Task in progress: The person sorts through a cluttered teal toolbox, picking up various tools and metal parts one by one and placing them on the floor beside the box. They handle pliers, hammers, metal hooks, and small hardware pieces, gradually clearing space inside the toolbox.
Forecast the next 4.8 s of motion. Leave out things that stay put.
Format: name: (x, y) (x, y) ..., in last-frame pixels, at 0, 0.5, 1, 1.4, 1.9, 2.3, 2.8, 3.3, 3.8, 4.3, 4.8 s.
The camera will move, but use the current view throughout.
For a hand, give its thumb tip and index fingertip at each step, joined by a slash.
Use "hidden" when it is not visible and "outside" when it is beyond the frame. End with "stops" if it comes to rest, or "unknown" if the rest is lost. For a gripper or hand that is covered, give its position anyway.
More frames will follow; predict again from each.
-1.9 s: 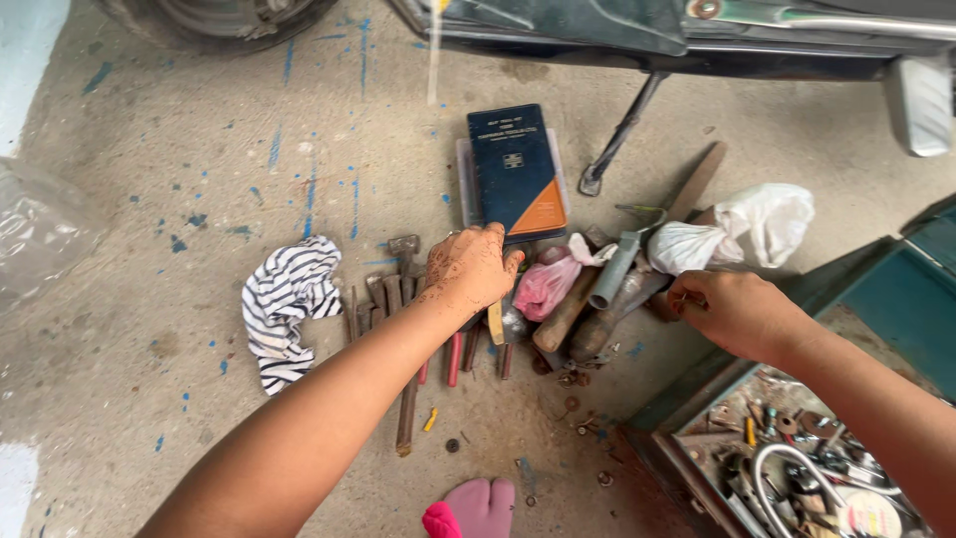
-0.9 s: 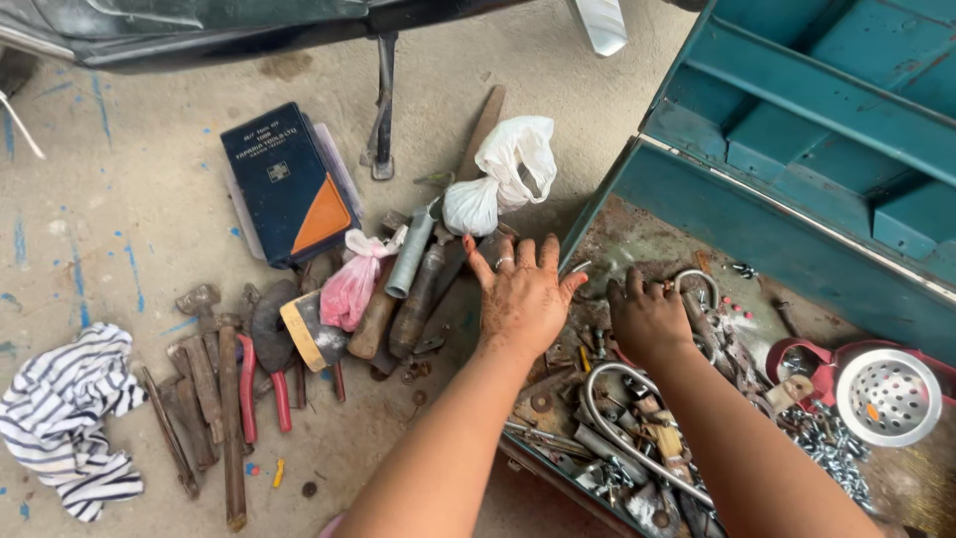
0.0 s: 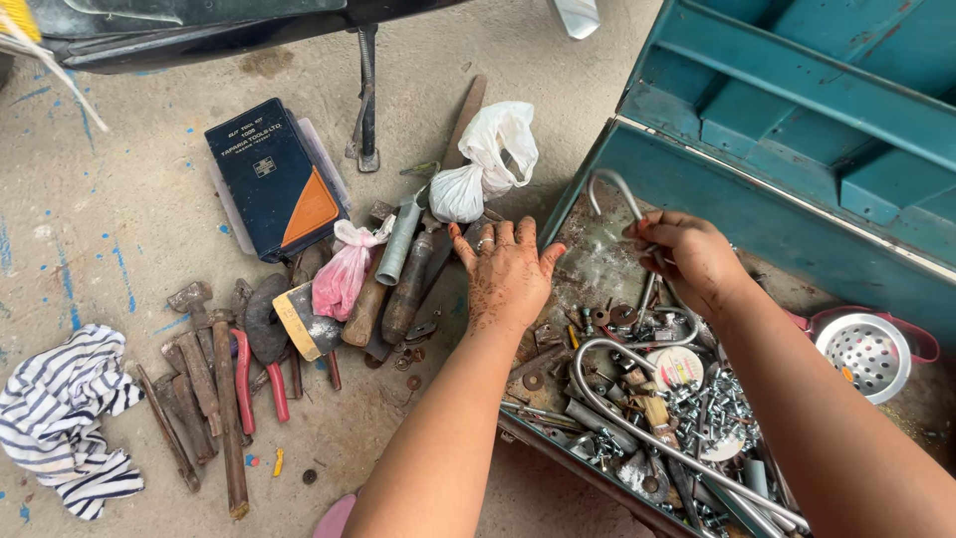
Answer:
small steel J-hook: (624, 197) (535, 139) (286, 240) (284, 277) (303, 279) (307, 297) (311, 320) stops
black saw blade with orange handle: hidden hidden hidden hidden (522, 340) (528, 330) (521, 287) (546, 264) (545, 261) (566, 272) (576, 231)
left hand: (558, 247)/(528, 228) (548, 160)/(545, 164) (300, 257)/(301, 261) (283, 295)/(283, 300) (304, 292)/(292, 284) (361, 266)/(343, 245) (510, 311)/(478, 296) (525, 302)/(475, 266) (518, 291)/(492, 263) (521, 288)/(486, 261) (472, 235)/(481, 247)
right hand: (648, 226)/(637, 229) (548, 212)/(531, 198) (563, 294)/(556, 288) (547, 303)/(559, 292) (559, 316)/(557, 307) (562, 323)/(532, 303) (546, 333)/(541, 310) (523, 326)/(529, 320) (522, 312)/(539, 314) (566, 284)/(562, 283) (585, 242)/(579, 241)

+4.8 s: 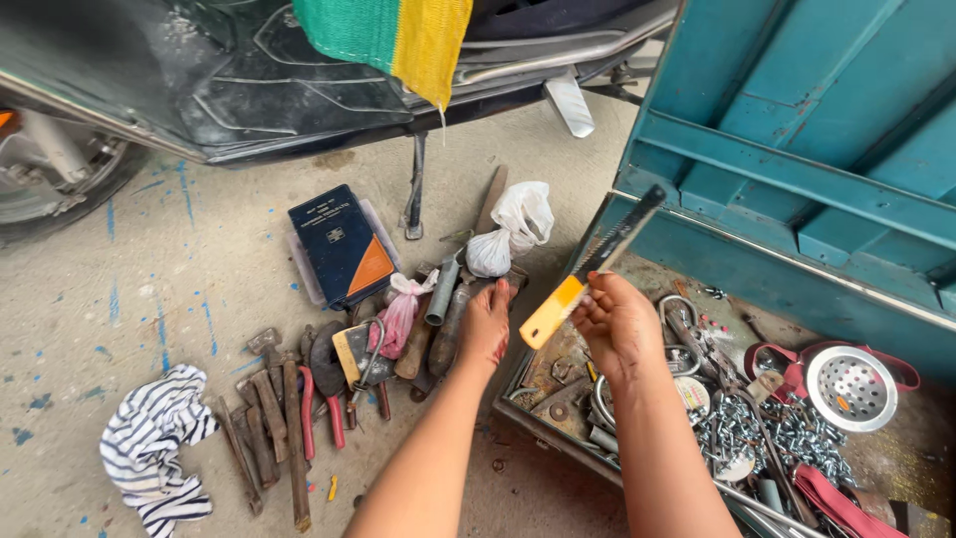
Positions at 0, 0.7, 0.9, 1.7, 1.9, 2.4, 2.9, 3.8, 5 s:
black saw blade with orange handle: (592, 269) (272, 352) (281, 388) (309, 393) stops
left hand: (506, 283)/(512, 295) (279, 349)/(281, 354) (288, 378)/(290, 384) (418, 305)/(408, 304) (508, 303)/(492, 291) (587, 342)/(574, 291) (593, 329)/(567, 290) (583, 319)/(565, 296) (551, 228)/(593, 235)
right hand: (599, 278)/(595, 278) (333, 358)/(325, 354) (340, 378)/(333, 379) (543, 320)/(533, 314) (634, 325)/(621, 318) (630, 368)/(628, 354) (595, 375)/(595, 368) (579, 393)/(573, 384) (663, 284)/(651, 282)

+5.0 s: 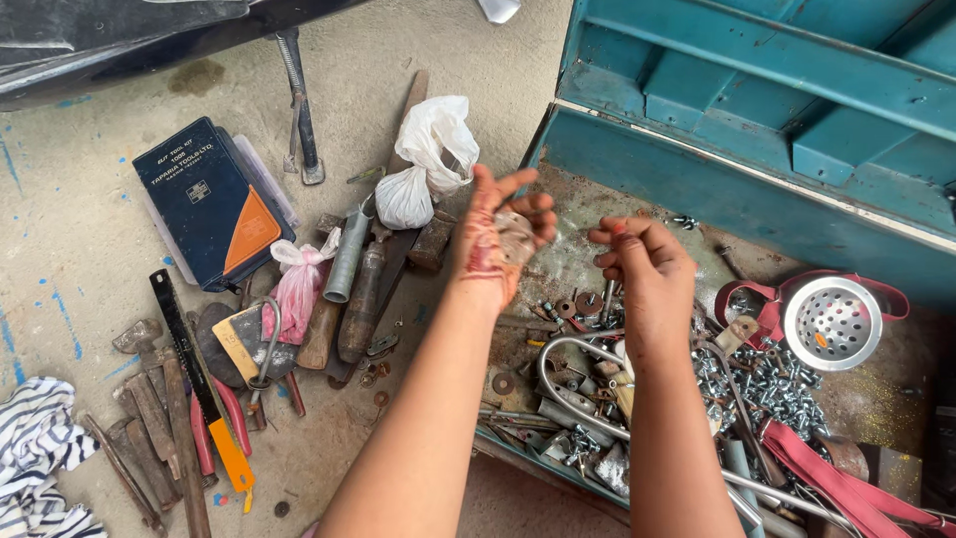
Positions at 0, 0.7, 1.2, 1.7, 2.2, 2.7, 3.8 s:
small rusty metal hinge plate: (514, 236) (478, 232) (488, 230) (445, 256) hidden hidden (226, 403)
flat rusty metal blade: hidden hidden (579, 250) (456, 205) (333, 301) (252, 364) (252, 364)
left hand: (473, 165)/(533, 170) (425, 186)/(477, 174) (440, 186)/(485, 174) (448, 180)/(487, 210) (324, 298)/(326, 329) (298, 262)/(271, 262) (488, 228)/(459, 231)
right hand: (618, 235)/(605, 231) (537, 319)/(546, 304) (598, 271)/(592, 276) (498, 253)/(495, 253) (385, 304)/(373, 300) (424, 282)/(414, 273) (488, 306)/(485, 320)

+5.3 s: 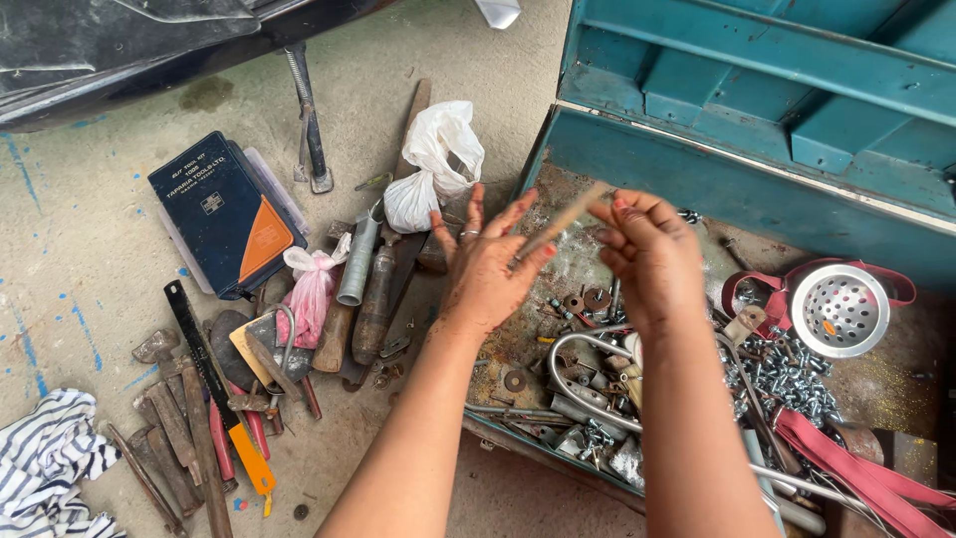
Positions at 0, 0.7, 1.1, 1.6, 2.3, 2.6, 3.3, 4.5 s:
pointed rusty brown file: (562, 221) (519, 213) (526, 216) (530, 216) (527, 214) (509, 211) (197, 291) (159, 361)
bunch of thin metal rods: hidden hidden hidden hidden (604, 288) (615, 262) (254, 286) (179, 330)
left hand: (555, 251)/(543, 249) (522, 239)/(512, 239) (524, 242)/(508, 237) (525, 243)/(507, 234) (522, 238)/(504, 232) (505, 235)/(493, 226) (230, 311)/(251, 305) (385, 248)/(378, 239)
right hand: (624, 210)/(620, 203) (481, 294)/(489, 302) (477, 298)/(482, 313) (473, 316)/(476, 324) (627, 267)/(613, 268) (621, 250)/(608, 229) (226, 347)/(214, 322) (468, 251)/(451, 239)

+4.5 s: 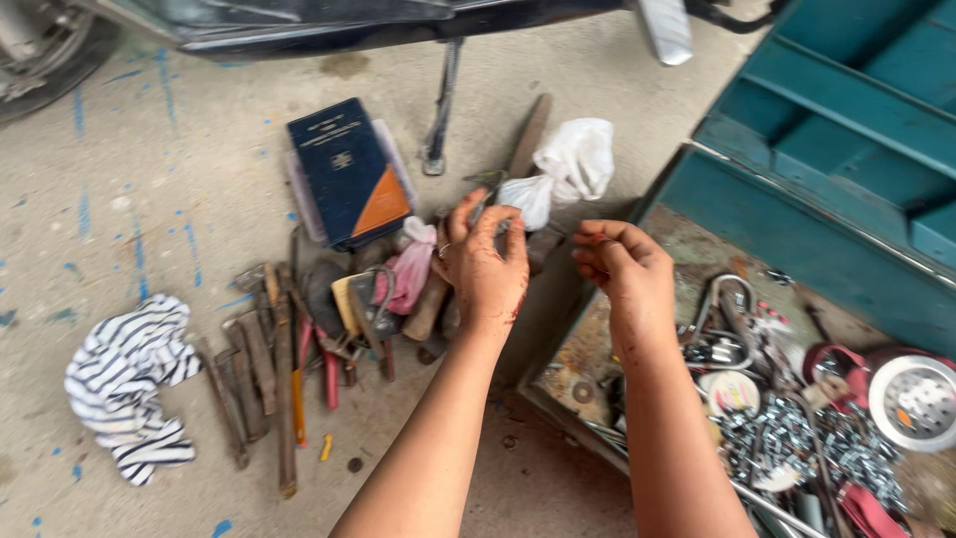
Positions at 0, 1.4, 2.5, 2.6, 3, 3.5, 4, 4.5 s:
steel J-hook: (729, 356) (729, 293) (637, 244) stops
steel J-hook: (717, 287) (717, 287) (718, 269) (720, 266) (710, 269) (711, 268) (722, 279) (690, 265)
left hand: (521, 227)/(516, 218) (660, 274)/(635, 236) (644, 255)/(627, 249) stops
right hand: (603, 243)/(586, 230) (798, 267)/(780, 253) (698, 300)/(702, 298) (700, 304)/(707, 301) (684, 309)/(707, 315) (688, 312)/(706, 310) (688, 303)/(697, 304) (684, 291)/(683, 285)

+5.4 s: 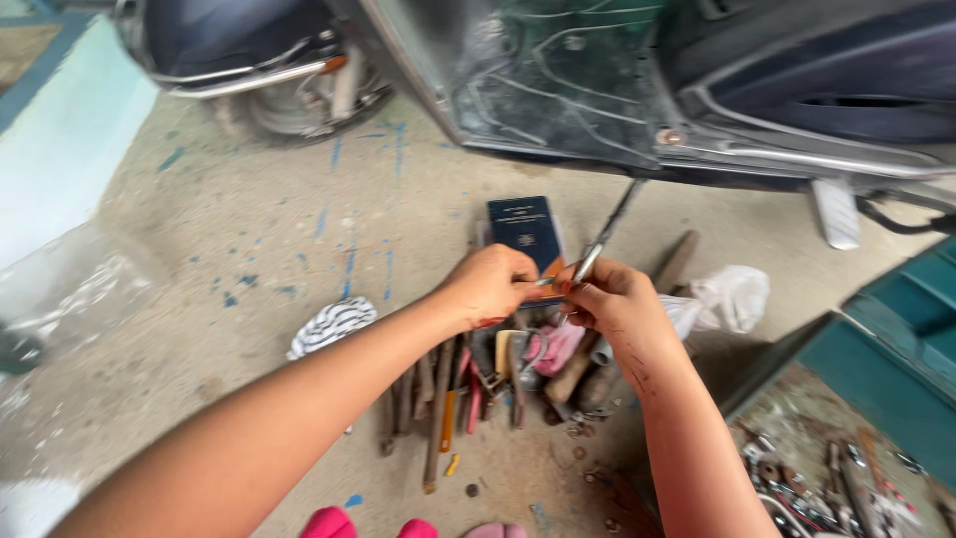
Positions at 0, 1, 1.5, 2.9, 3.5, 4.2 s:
steel J-hook: (541, 281) (397, 386) hidden (448, 379) stops
steel J-hook: (586, 266) (450, 337) stops
left hand: (535, 294)/(526, 290) (421, 340)/(422, 336) (516, 323)/(522, 315) (781, 459)/(782, 426) (766, 427)/(796, 406) (774, 432)/(745, 412)
right hand: (573, 288)/(562, 283) (491, 374)/(481, 344) (589, 365)/(574, 330) (885, 537)/(885, 503) (745, 483)/(745, 473) (801, 389)/(800, 397)

